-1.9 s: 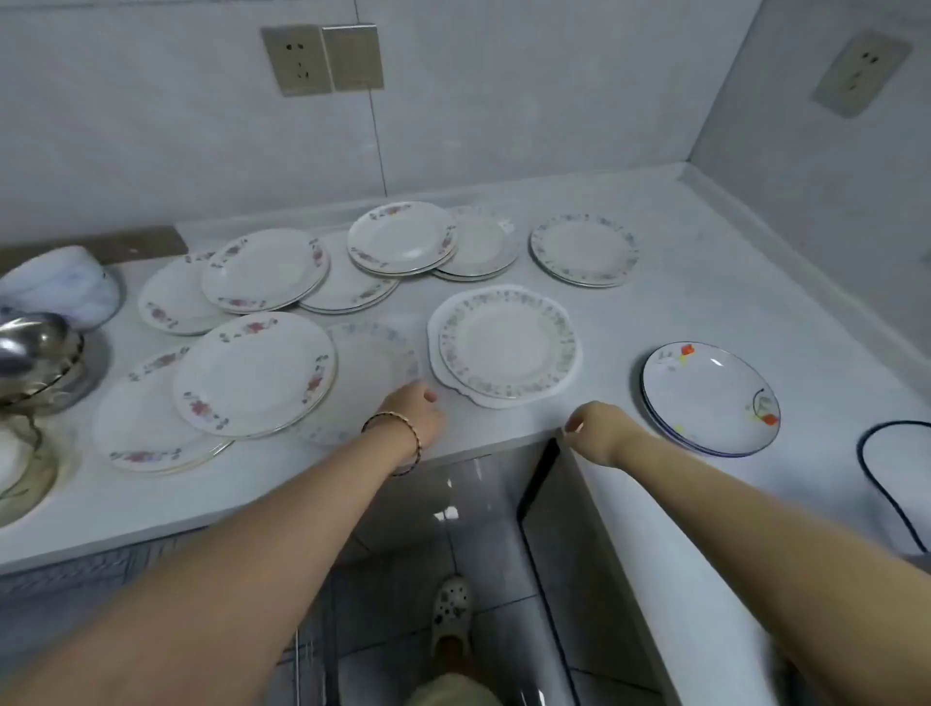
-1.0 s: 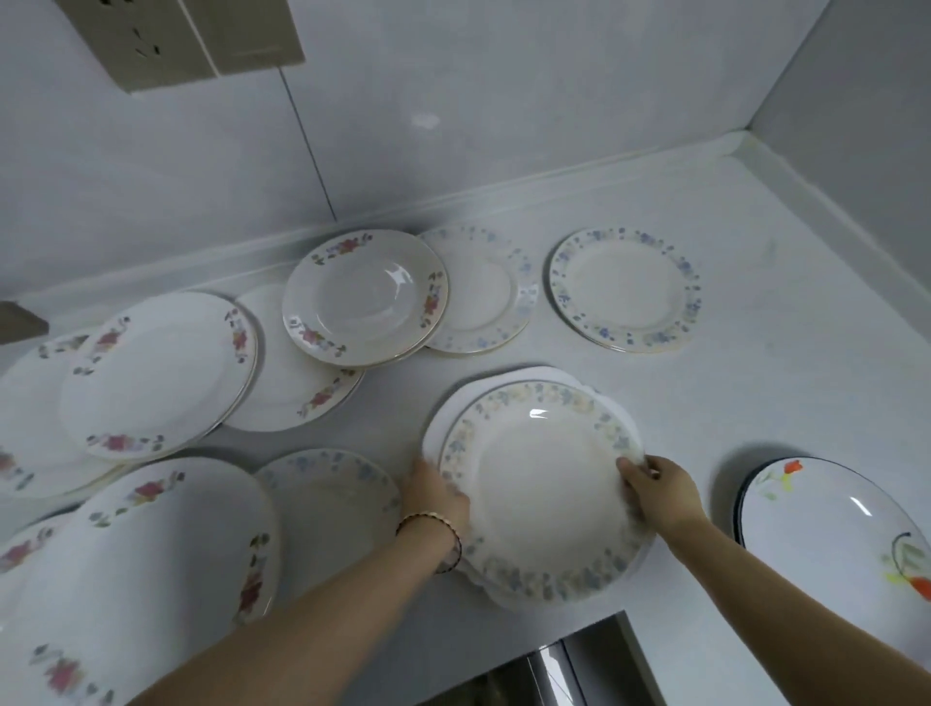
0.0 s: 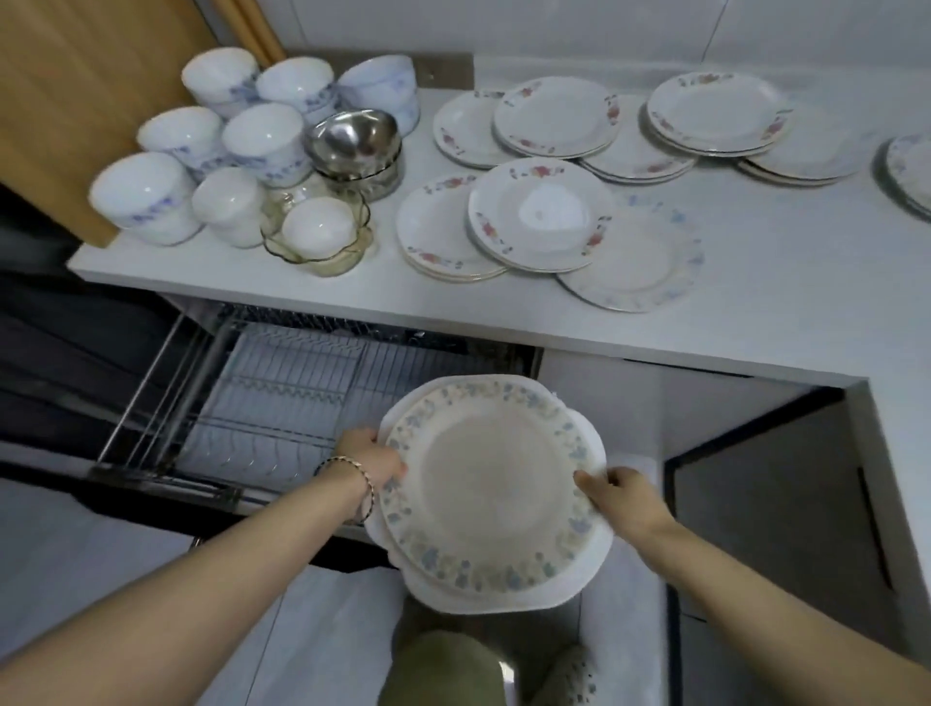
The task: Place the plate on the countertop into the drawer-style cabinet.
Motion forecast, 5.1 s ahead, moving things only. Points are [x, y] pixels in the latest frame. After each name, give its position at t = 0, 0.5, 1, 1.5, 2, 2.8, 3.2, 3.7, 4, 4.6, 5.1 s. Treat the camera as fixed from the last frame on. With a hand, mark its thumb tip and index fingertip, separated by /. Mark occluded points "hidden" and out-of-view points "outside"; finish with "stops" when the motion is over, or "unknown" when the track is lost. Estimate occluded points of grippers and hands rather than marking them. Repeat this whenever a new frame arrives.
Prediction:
stack of scalloped white plates with pastel-rimmed plate: [487, 489] [381, 409] [431, 401] [435, 394] [439, 396] [439, 396] [439, 396] [439, 396] [439, 396] hidden hidden
stack of white plates with pink flowers: [541, 214] [541, 214] [541, 214] [541, 214] [541, 214] [539, 214] [481, 265] [348, 378] [385, 397] [431, 376] [427, 371]
left hand: [399, 475]/[402, 455] [327, 396]/[336, 389] [394, 389]/[390, 376] [390, 398]/[400, 386] [394, 394]/[399, 396] [492, 239]/[486, 232] [438, 315]/[424, 286] [319, 436]/[313, 401] [358, 432]/[355, 417] [403, 391]/[402, 372] [407, 385]/[403, 386]
right hand: [575, 474]/[580, 497] [441, 428]/[441, 438] [479, 419]/[479, 422] [454, 439]/[458, 437] [454, 445]/[456, 451] [594, 246]/[589, 255] [560, 304]/[547, 289] [432, 434]/[429, 424] [440, 449]/[437, 452] [480, 430]/[478, 429] [476, 427]/[493, 450]

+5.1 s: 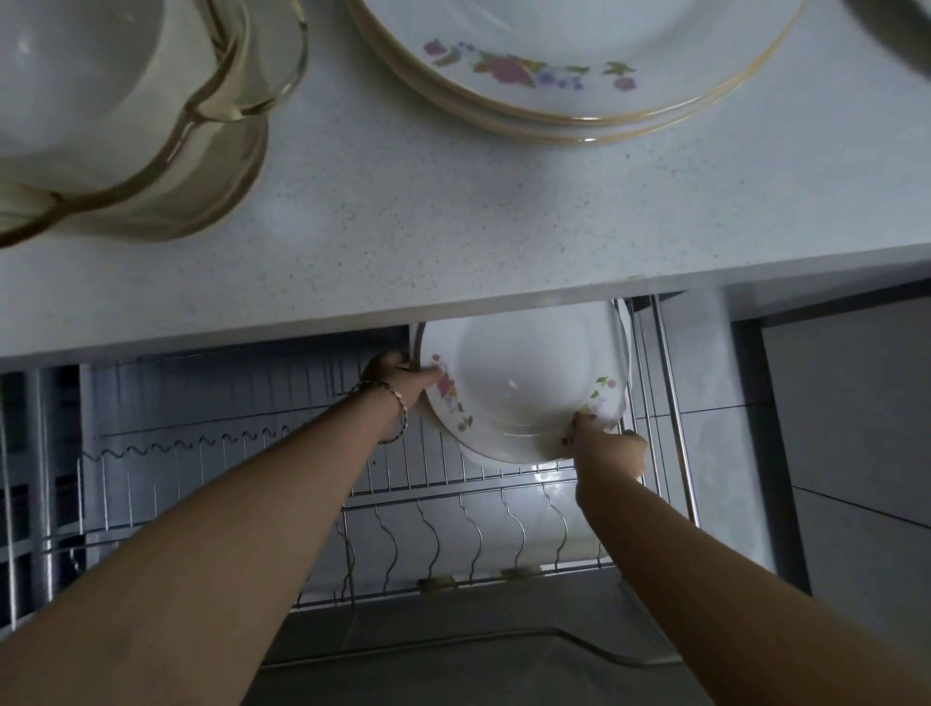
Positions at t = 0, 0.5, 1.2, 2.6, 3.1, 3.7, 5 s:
stack of white plates with pink flowers: [521, 371] [488, 387] [496, 513] [496, 513] [496, 513] hidden hidden
stack of gold-rimmed pink floral plates: [575, 32] [575, 32] [575, 32] [620, 504] [500, 455] [499, 377] [575, 409]
left hand: [443, 371]/[429, 366] [412, 395]/[403, 389] [476, 376]/[494, 371] outside/[457, 616] [428, 552]/[398, 493] [437, 426]/[402, 394] outside
right hand: [588, 407]/[616, 427] [562, 421]/[571, 420] [594, 431]/[602, 438] outside/[892, 679] [587, 538]/[597, 496] [578, 432]/[581, 408] outside

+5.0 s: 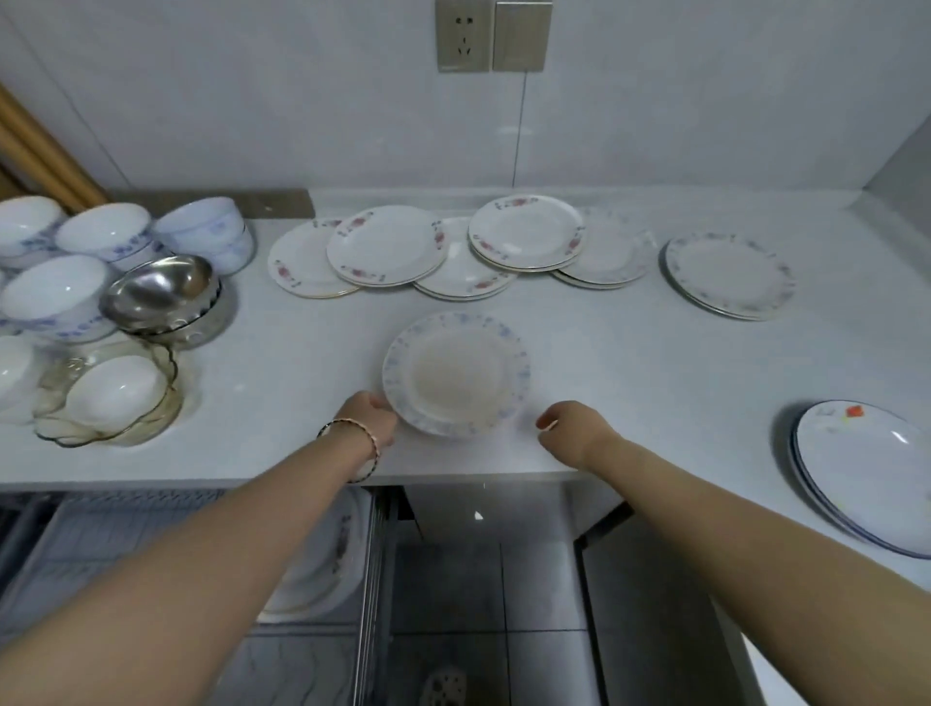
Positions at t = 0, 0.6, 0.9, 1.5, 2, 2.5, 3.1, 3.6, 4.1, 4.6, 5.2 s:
large plate with pale blue floral rim: [455, 373] [461, 381] [476, 384] [416, 583] [255, 645] [289, 550] [293, 541] [309, 551] stops
left hand: [391, 416]/[395, 407] [400, 381]/[386, 359] [413, 378]/[419, 356] [326, 589]/[308, 566] [168, 637]/[168, 628] [238, 547]/[235, 527] [242, 566]/[239, 551] [315, 492]/[333, 493] [447, 345]/[463, 354] [483, 243]/[472, 245] [483, 246]/[485, 245]
right hand: [547, 428]/[539, 419] [514, 358]/[510, 363] [539, 368]/[533, 372] [505, 536]/[499, 540] [327, 623]/[334, 627] [320, 576]/[341, 565] [327, 572]/[347, 557] [414, 517]/[416, 516] [595, 352]/[592, 357] [587, 234]/[587, 244] [570, 241]/[577, 245]

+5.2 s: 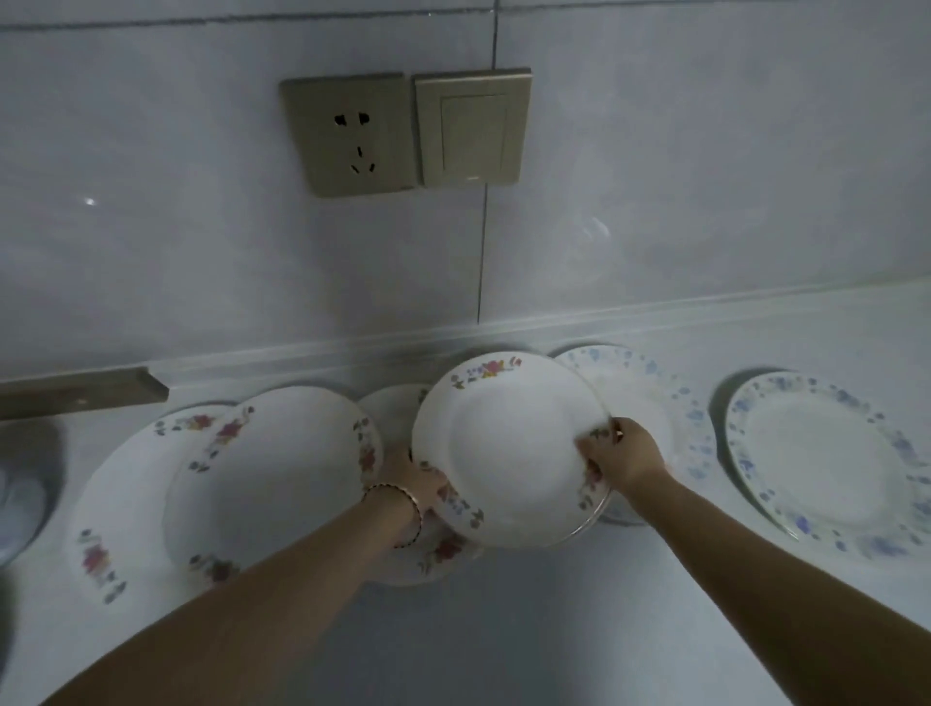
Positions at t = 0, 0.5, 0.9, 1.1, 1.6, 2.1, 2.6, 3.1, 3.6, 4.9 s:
stack of white plates with red flowers: [512, 448] outside outside outside outside outside outside outside stops
stack of white plates with red flowers: [269, 488] [269, 488] [269, 488] [269, 488] [269, 488] [269, 488] [269, 488] [269, 488] [269, 488] [284, 506]
left hand: [442, 469]/[445, 470] outside outside outside outside outside outside outside outside [185, 536]/[196, 515]
right hand: [582, 442]/[593, 446] outside outside outside outside outside outside outside outside [364, 476]/[381, 473]

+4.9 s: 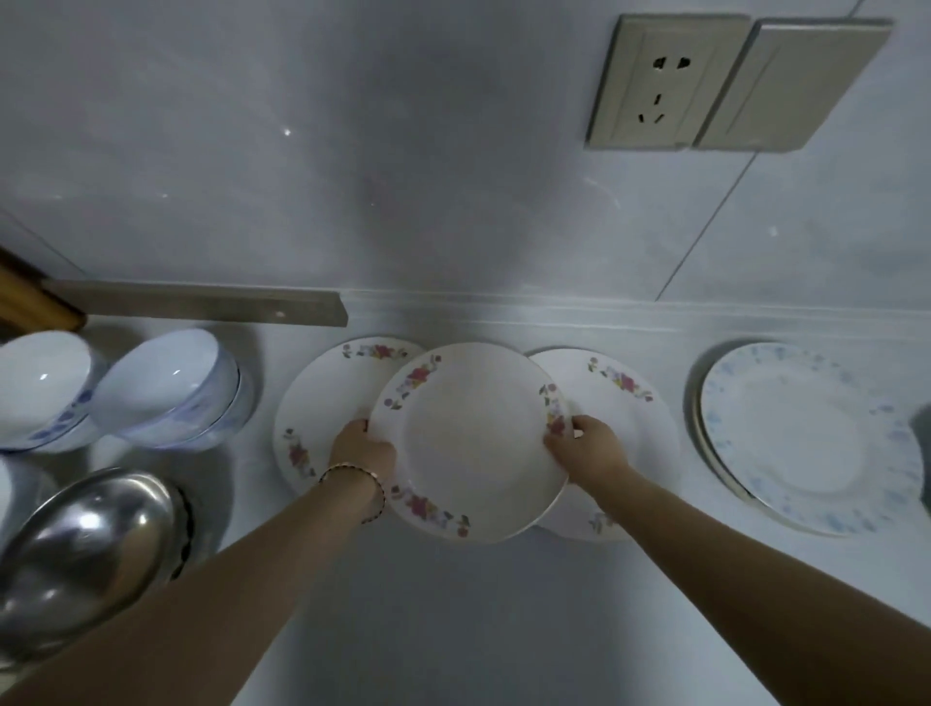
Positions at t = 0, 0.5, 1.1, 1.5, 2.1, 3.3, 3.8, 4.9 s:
stack of white plates with red flowers: [468, 441] outside outside outside outside outside stops
left hand: [379, 449]/[380, 433] outside outside outside outside outside outside outside
right hand: [545, 429]/[552, 429] outside outside outside outside outside outside outside

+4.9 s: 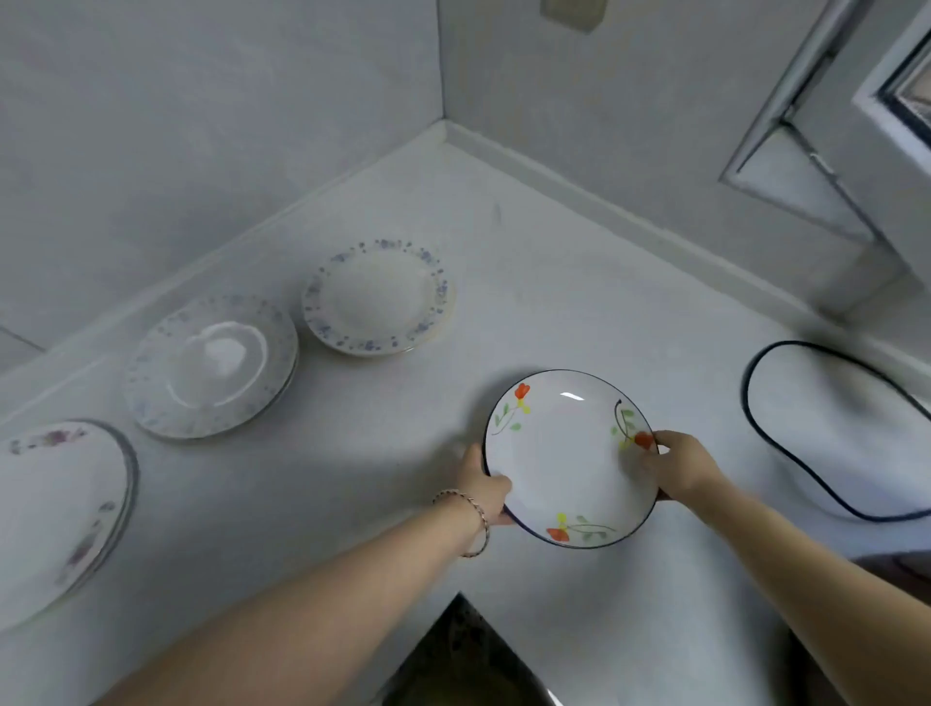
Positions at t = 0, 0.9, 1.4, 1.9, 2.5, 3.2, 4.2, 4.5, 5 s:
stack of dark-rimmed plates with orange flowers: [572, 459] outside outside outside outside hidden hidden hidden hidden
stack of plates with pale blue floral rims: [211, 365] [211, 365] [211, 365] [211, 365] [211, 365] [211, 365] [228, 370] [242, 376] [260, 476]
left hand: [499, 488]/[505, 455] outside outside outside outside outside [130, 384]/[105, 385] [145, 395]/[142, 395] [152, 535]/[154, 532]
right hand: [638, 449]/[631, 454] outside outside outside outside outside [272, 343]/[302, 353] [290, 347]/[295, 358] [319, 429]/[322, 446]

